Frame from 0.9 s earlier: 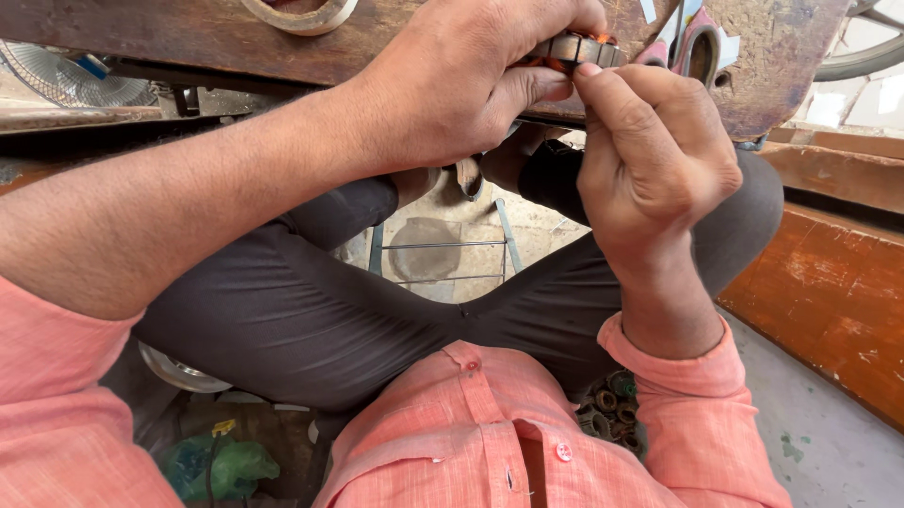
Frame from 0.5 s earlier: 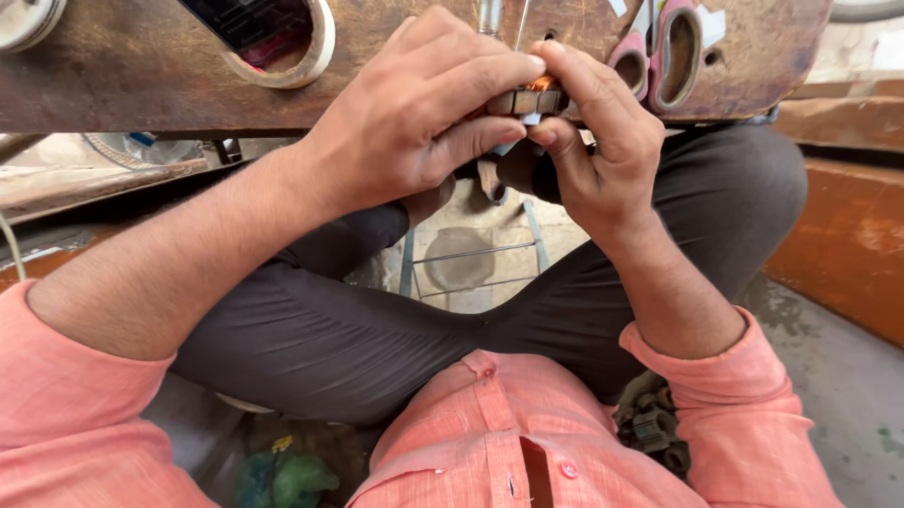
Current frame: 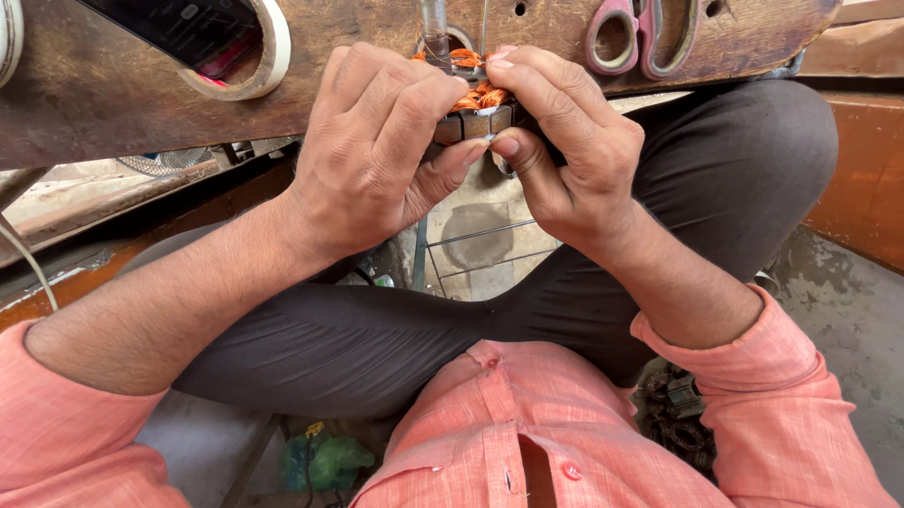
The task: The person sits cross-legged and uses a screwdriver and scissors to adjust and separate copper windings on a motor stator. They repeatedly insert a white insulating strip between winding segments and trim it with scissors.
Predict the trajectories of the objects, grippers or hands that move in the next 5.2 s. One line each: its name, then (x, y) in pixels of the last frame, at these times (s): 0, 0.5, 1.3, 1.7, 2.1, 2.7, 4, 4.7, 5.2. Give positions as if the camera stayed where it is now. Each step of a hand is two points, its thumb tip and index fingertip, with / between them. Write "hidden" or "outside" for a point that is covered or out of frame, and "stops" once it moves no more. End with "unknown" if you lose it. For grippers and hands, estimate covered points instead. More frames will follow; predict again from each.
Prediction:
motor stator with copper windings: (459, 110) (465, 102) (442, 16) outside (453, 13) (452, 3) (439, 23) outside outside
green-handled screwdriver: (484, 17) (484, 17) (484, 17) outside (603, 5) (553, 128) outside outside outside
left hand: (477, 149)/(455, 96) (474, 147)/(454, 94) (425, 65)/(405, 5) (401, 45)/outside (460, 55)/(451, 7) (468, 45)/outside (444, 54)/(465, 2) outside outside
right hand: (484, 130)/(500, 65) (488, 127)/(502, 63) outside outside outside (508, 26)/(553, 11) outside outside outside

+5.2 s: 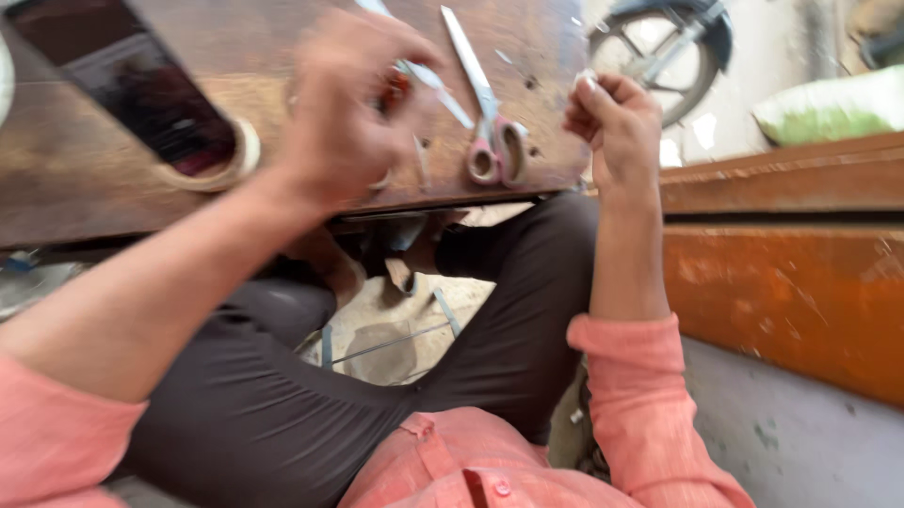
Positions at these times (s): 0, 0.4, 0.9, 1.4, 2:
motor stator with copper windings: (379, 90) (345, 94) stops
small white insulating piece: (588, 79) (464, 92) (455, 123) (465, 113) (474, 111)
left hand: (422, 92)/(423, 68) (449, 97)/(453, 64) (449, 125)/(455, 83) (459, 121)/(462, 107) (464, 125)/(473, 101)
right hand: (583, 77)/(582, 75) (485, 94)/(477, 78) (467, 128)/(460, 117) (479, 115)/(462, 108) (481, 116)/(470, 98)

